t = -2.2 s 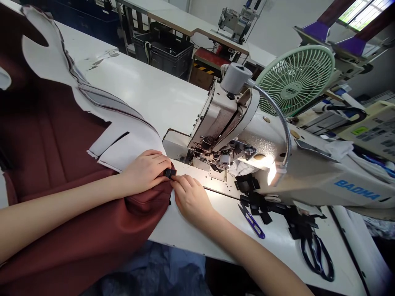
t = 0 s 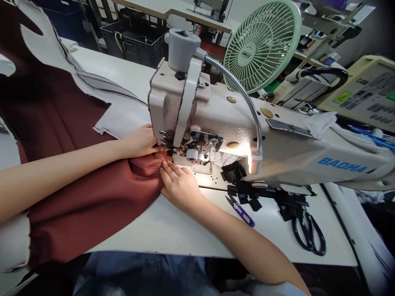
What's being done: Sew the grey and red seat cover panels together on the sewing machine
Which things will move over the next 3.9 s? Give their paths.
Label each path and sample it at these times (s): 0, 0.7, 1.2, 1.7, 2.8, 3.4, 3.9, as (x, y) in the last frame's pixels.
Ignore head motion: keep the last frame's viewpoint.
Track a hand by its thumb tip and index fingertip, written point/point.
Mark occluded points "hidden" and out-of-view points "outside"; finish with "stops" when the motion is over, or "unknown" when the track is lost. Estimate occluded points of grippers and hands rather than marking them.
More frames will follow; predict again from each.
red and grey seat cover: (71, 140) (70, 148) (82, 159) (91, 158) (66, 152) (71, 148) (72, 150)
small black fabric tab: hidden hidden hidden (241, 204) (205, 203) (166, 164) (167, 160)
left hand: (165, 144)/(164, 145) (156, 180)/(147, 182) (155, 165)/(159, 166) (157, 170)/(162, 169) (155, 167)/(161, 166) (159, 164)/(165, 164) (162, 164)/(168, 163)
right hand: (163, 183)/(160, 170) (168, 169)/(164, 168) (163, 172)/(161, 172) (246, 206)/(241, 206) (216, 205)/(210, 204) (156, 197)/(161, 180) (155, 189)/(157, 182)

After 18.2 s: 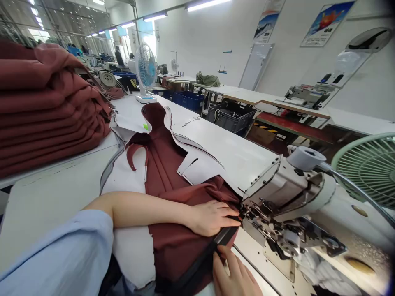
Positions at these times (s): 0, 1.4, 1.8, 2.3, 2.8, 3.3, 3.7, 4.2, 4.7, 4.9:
red and grey seat cover: (167, 181) (171, 189) (176, 183) (182, 175) (187, 170) (183, 178) (183, 184) (185, 185) (193, 180) (195, 178)
long black strip: (204, 261) (208, 282) (212, 273) (221, 252) (232, 233) (234, 234) (232, 239) (236, 240) (240, 233) (240, 230)
left hand: (225, 228)/(240, 225) (226, 238)/(238, 232) (232, 230)/(234, 220) (238, 214)/(241, 206) (236, 212)/(236, 207) (192, 246)/(193, 258) outside/(204, 290) (219, 269)/(225, 269) (215, 252)/(227, 263) (221, 243)/(231, 253)
right hand: (225, 268)/(216, 257) (224, 269)/(220, 277) (230, 257)/(225, 262) (234, 244)/(231, 247) (232, 256)/(230, 255) (235, 273)/(226, 268) (222, 263)/(221, 268) (224, 289)/(220, 291) (217, 285)/(212, 262) (222, 272)/(216, 253)

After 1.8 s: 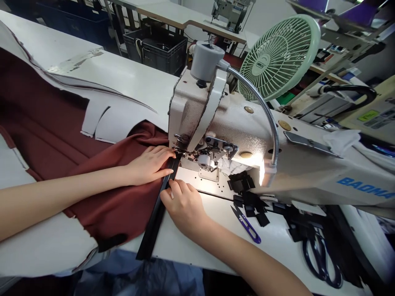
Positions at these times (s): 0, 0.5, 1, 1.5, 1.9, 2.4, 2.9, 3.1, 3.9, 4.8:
red and grey seat cover: (71, 156) (84, 140) (81, 130) (65, 145) (67, 154) (73, 153) (85, 140) (90, 136) (83, 147) (83, 144)
long black strip: (159, 210) (167, 189) (172, 170) (171, 171) (170, 176) (173, 175) (176, 168) (176, 165) (174, 171) (174, 170)
left hand: (171, 168)/(174, 158) (176, 152)/(179, 144) (171, 151)/(173, 146) (124, 208)/(133, 214) (157, 230)/(149, 228) (160, 206)/(167, 201) (155, 195)/(169, 195) (161, 184)/(173, 186) (150, 201)/(153, 207) (152, 201)/(154, 206)
right hand: (171, 190)/(168, 196) (175, 178)/(174, 180) (174, 187)/(173, 188) (176, 198)/(170, 198) (168, 196)/(168, 200) (168, 215)/(167, 217) (160, 218)/(153, 205) (164, 206)/(157, 196) (176, 208)/(172, 208) (174, 198)/(180, 207)

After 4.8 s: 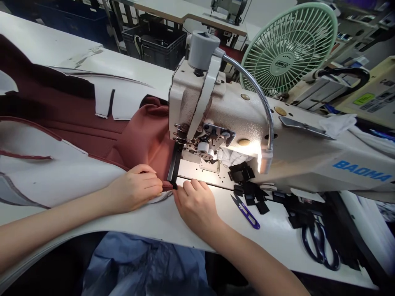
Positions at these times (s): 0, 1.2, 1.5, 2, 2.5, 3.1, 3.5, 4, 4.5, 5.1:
red and grey seat cover: (90, 136) (86, 138) (88, 137) (88, 140) (88, 141) (86, 142) (87, 141) (90, 139) (94, 136) (110, 109)
long black strip: (176, 161) (175, 161) (175, 161) (174, 161) (175, 157) (175, 160) (174, 162) (175, 162) (175, 159) (179, 150)
left hand: (156, 190)/(158, 195) (159, 188)/(158, 193) (155, 184)/(156, 189) (157, 184)/(156, 189) (164, 189)/(158, 195) (163, 193)/(156, 197) (159, 193)/(160, 193) (159, 192)/(172, 183) (162, 184)/(174, 179) (173, 156)/(176, 156)
right hand: (177, 188)/(182, 196) (182, 182)/(176, 182) (176, 185)/(170, 182) (172, 183)/(169, 182) (170, 178)/(170, 181) (171, 183)/(170, 188) (170, 194)/(167, 196) (174, 200)/(169, 198) (177, 193)/(171, 190) (186, 169)/(178, 162)

